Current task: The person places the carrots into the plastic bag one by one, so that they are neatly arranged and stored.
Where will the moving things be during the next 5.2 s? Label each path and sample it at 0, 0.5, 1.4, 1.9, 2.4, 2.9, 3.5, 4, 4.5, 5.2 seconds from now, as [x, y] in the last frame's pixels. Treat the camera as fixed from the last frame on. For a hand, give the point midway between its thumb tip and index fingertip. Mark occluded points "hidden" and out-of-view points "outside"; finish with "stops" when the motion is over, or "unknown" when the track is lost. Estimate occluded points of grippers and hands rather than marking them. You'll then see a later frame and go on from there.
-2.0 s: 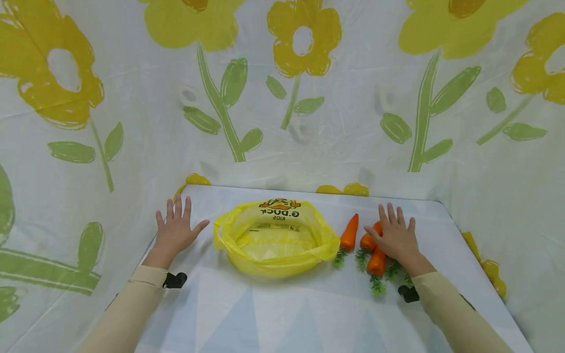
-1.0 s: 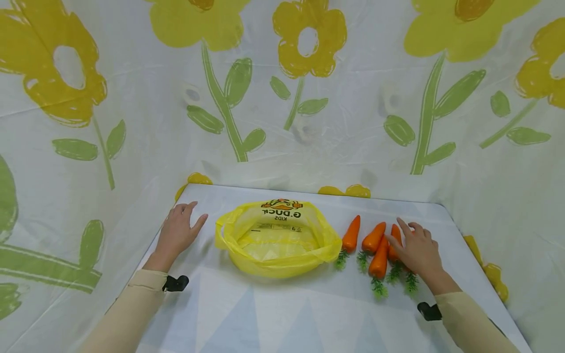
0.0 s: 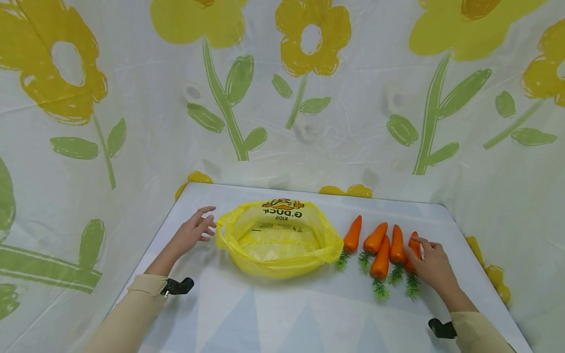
orange toy carrot: [413, 252] [413, 252] [414, 252] [414, 252] [415, 251] [416, 251] [415, 250] [414, 246] [412, 244] [408, 241]
left hand: [213, 213] [219, 219] [231, 229] [232, 229] [234, 233] [233, 231] [236, 235] [236, 233] stops

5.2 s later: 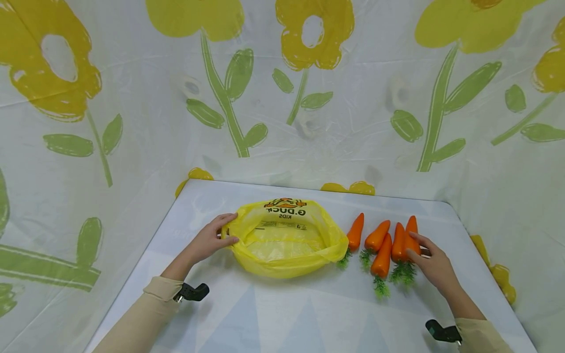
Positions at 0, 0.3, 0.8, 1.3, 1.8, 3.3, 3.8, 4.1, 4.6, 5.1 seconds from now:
orange toy carrot: [411, 240] [409, 239] [404, 237] [399, 237] [393, 235] [373, 234] [367, 234] [360, 233] [354, 232] [349, 231]
right hand: [408, 241] [406, 241] [401, 239] [396, 238] [391, 236] [371, 237] [366, 236] [360, 237] [354, 236] [348, 235]

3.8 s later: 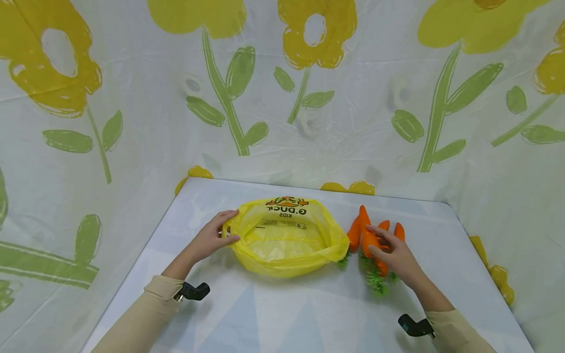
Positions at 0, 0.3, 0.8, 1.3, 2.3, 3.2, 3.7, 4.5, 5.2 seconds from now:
orange toy carrot: [367, 233] [361, 233] [355, 231] [350, 231] [334, 231] [318, 229] [311, 228] [302, 225] [291, 225]
right hand: [366, 236] [360, 237] [354, 236] [349, 235] [332, 236] [316, 234] [309, 230] [299, 224] [287, 224]

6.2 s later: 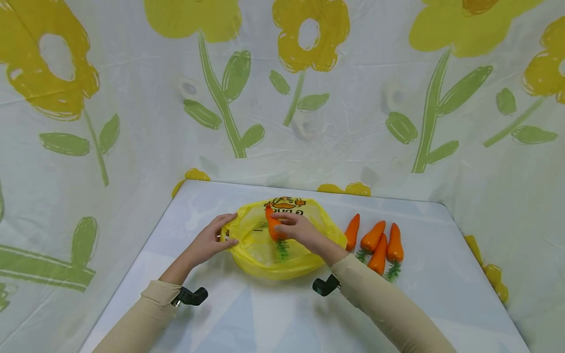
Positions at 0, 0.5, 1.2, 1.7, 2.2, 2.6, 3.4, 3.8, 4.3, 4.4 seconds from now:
orange toy carrot: [274, 225] [268, 225] [262, 230] [259, 234] [257, 236] stops
right hand: [269, 223] [262, 223] [255, 230] [251, 237] [249, 241] stops

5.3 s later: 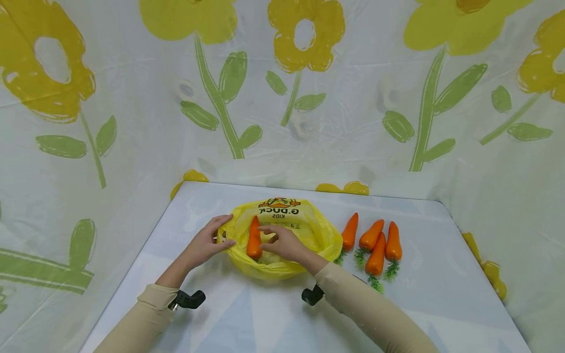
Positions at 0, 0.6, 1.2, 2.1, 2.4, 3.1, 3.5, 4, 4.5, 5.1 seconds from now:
right hand: [256, 239] [262, 234] [268, 234] [282, 229] [287, 228] [302, 225] [310, 222] [321, 220] [333, 219] [343, 222]

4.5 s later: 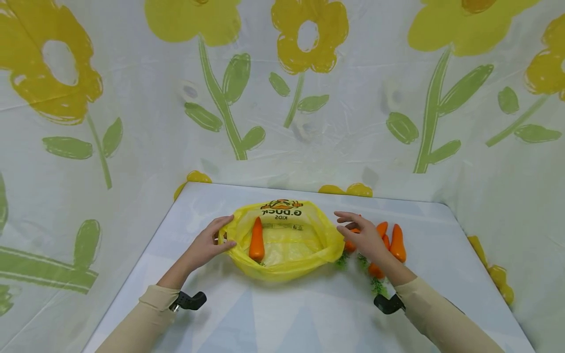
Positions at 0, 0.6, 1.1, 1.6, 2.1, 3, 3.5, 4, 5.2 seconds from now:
right hand: [336, 221] [345, 224] [356, 229] [366, 232] [373, 233] [393, 237] [395, 243] [392, 248] [398, 255]

